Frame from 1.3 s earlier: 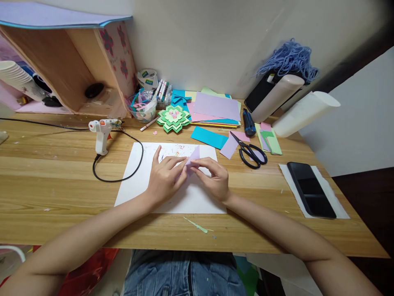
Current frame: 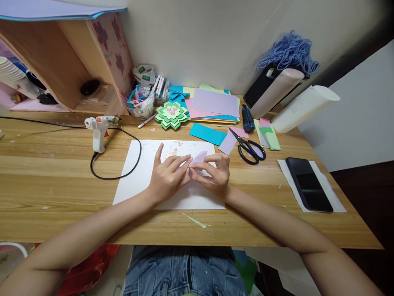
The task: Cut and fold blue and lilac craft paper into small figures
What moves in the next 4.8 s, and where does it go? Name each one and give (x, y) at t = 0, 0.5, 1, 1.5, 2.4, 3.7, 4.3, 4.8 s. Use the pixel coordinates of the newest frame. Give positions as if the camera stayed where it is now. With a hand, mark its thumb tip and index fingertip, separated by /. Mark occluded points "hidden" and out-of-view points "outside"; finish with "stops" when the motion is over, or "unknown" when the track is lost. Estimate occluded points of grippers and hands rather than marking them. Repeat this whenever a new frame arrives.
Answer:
folded lilac paper: (197, 160) (191, 156) (190, 155) (184, 153) (182, 158) (184, 161) (181, 157) (178, 162)
left hand: (188, 170)/(196, 165) (184, 166)/(191, 164) (181, 165)/(189, 163) (176, 157)/(183, 158) (186, 164)/(190, 151) (186, 165)/(192, 161) (184, 165)/(188, 163) (185, 165)/(187, 164)
right hand: (192, 167)/(191, 167) (194, 165)/(195, 165) (194, 166)/(194, 164) (198, 158)/(196, 154) (192, 163)/(191, 152) (189, 166)/(201, 165) (192, 163)/(191, 162) (192, 164)/(190, 163)

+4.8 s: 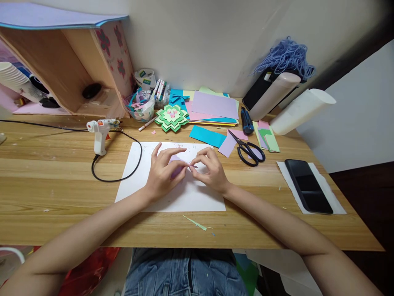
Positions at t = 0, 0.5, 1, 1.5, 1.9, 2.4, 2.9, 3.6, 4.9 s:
folded lilac paper: (179, 164) (178, 163) (185, 161) (181, 158) (175, 167) (177, 169) (180, 160) (182, 160) (181, 157)
left hand: (185, 167)/(188, 166) (184, 167)/(187, 166) (181, 152)/(187, 158) (179, 160)/(182, 158) (168, 172)/(173, 170) (179, 176)/(185, 166) (183, 165)/(186, 158) (186, 165)/(187, 158) (187, 165)/(186, 159)
right hand: (192, 167)/(190, 166) (193, 167)/(191, 166) (199, 164)/(198, 164) (195, 168)/(195, 169) (195, 174)/(193, 175) (189, 178)/(188, 174) (190, 170)/(199, 153) (191, 166)/(190, 160) (192, 166)/(192, 161)

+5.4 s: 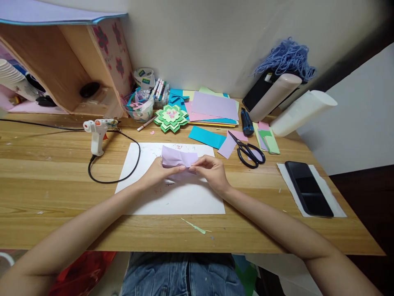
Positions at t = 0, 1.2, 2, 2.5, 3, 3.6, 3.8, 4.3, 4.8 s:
folded lilac paper: (180, 160) (182, 161) (176, 167) (177, 174) (186, 180) (180, 161) (179, 164) (178, 172) (178, 177)
left hand: (186, 168)/(186, 161) (184, 163)/(185, 160) (182, 166)/(185, 168) (184, 168)/(188, 172) (185, 167)/(189, 171) (180, 159)/(185, 158) (182, 162)/(186, 161) (185, 162)/(188, 168) (188, 175)/(188, 177)
right hand: (190, 170)/(194, 168) (190, 168)/(197, 167) (187, 176)/(189, 175) (188, 177)/(193, 173) (192, 169)/(197, 167) (192, 170)/(194, 165) (191, 172)/(193, 170) (190, 174)/(192, 173) (187, 180)/(190, 178)

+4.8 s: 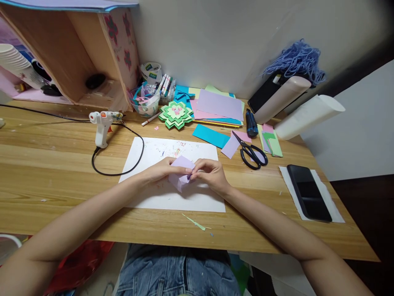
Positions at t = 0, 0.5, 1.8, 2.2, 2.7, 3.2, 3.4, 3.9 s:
folded lilac paper: (182, 173) (181, 174) (178, 172) (179, 174) (184, 160) (186, 153) (187, 158) (188, 158)
left hand: (192, 171)/(192, 174) (192, 171)/(192, 172) (189, 167)/(190, 168) (190, 171)/(190, 174) (186, 156)/(190, 157) (185, 158)/(179, 149) (186, 166)/(184, 158) (184, 164)/(181, 162)
right hand: (191, 176)/(194, 175) (188, 179)/(188, 175) (188, 174)/(190, 174) (190, 176)/(192, 174) (199, 162)/(201, 161) (196, 161)/(201, 161) (196, 163)/(200, 163) (195, 162)/(198, 162)

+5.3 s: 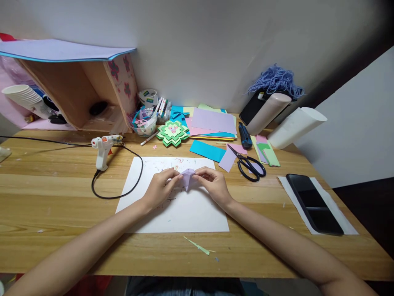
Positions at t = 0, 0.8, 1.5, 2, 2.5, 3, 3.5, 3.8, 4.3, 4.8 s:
folded lilac paper: (188, 178) (186, 184) (187, 180) (189, 185) (189, 180) (187, 190) (189, 187) (187, 186) (185, 189) (187, 194)
left hand: (183, 178)/(182, 182) (186, 179)/(185, 184) (187, 183)/(191, 182) (184, 179)/(190, 179) (182, 183)/(187, 179) (176, 184)/(187, 181) (185, 184)/(184, 184) (181, 179)/(184, 178) (179, 179)/(188, 179) (182, 183)/(187, 184)
right hand: (193, 177)/(195, 177) (190, 182)/(192, 179) (193, 182)/(187, 177) (195, 180)/(191, 176) (192, 184)/(194, 184) (193, 184)/(194, 185) (195, 181)/(195, 181) (196, 180)/(195, 181) (194, 182)/(193, 184) (193, 183)/(192, 186)

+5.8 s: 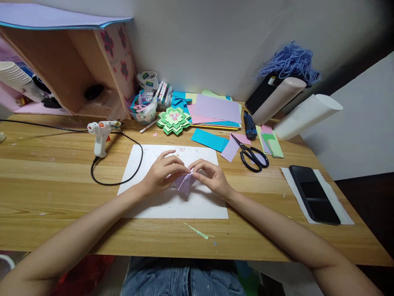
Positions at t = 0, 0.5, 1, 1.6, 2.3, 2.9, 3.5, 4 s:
folded lilac paper: (185, 182) (186, 172) (185, 171) (184, 170) (188, 171) stops
left hand: (183, 172)/(189, 172) (190, 173)/(189, 167) (189, 174)/(190, 167) (190, 174)/(184, 165) (187, 174)/(188, 169) (189, 174)/(188, 174) stops

